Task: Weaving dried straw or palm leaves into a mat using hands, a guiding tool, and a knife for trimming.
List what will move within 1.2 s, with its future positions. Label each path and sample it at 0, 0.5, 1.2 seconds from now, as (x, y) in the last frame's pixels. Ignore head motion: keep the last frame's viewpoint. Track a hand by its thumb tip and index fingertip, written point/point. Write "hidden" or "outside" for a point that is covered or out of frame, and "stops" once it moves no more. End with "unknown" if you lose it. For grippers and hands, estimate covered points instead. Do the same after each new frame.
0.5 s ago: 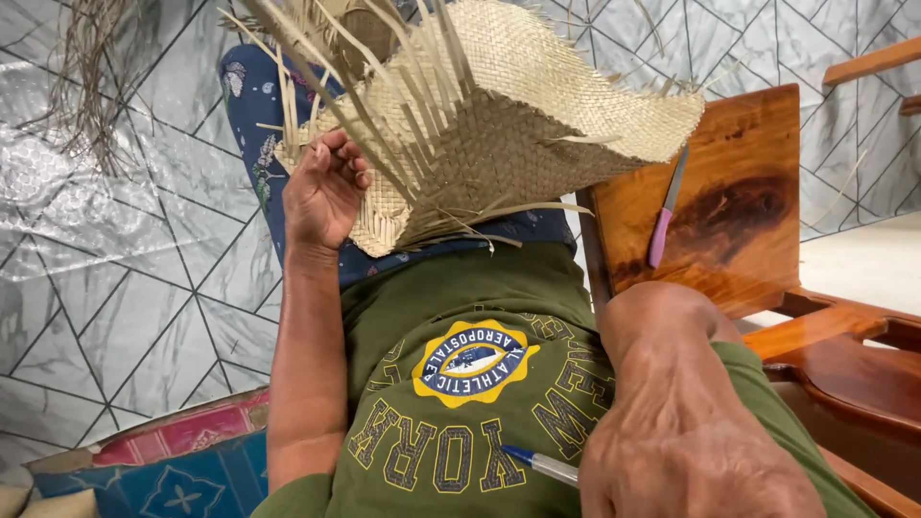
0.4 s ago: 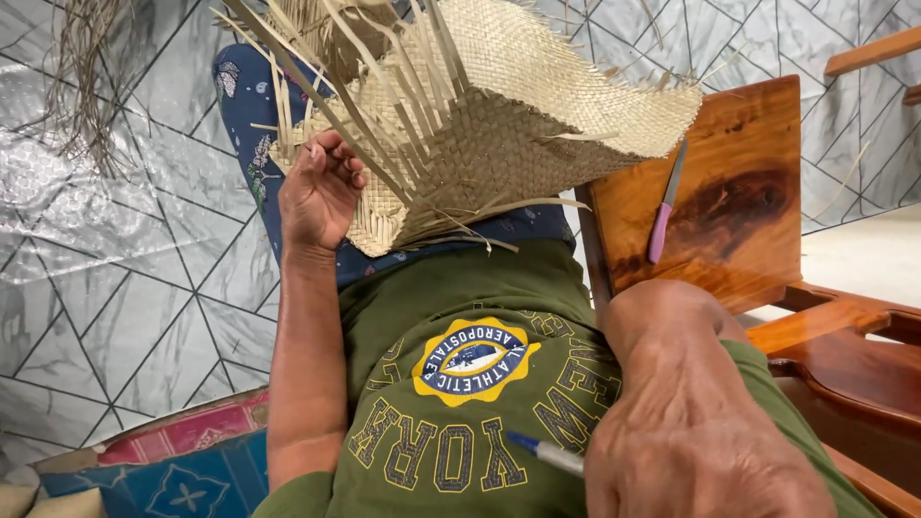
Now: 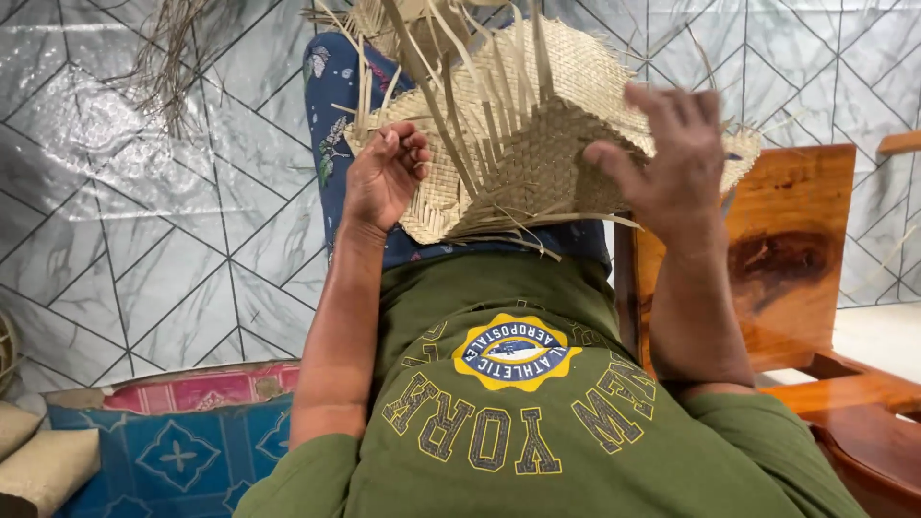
left hand: (391, 133)/(406, 127) (315, 151)/(324, 147) (381, 165)/(374, 148)
right hand: (588, 140)/(625, 90) (580, 263)/(571, 262) (473, 276)/(456, 264)

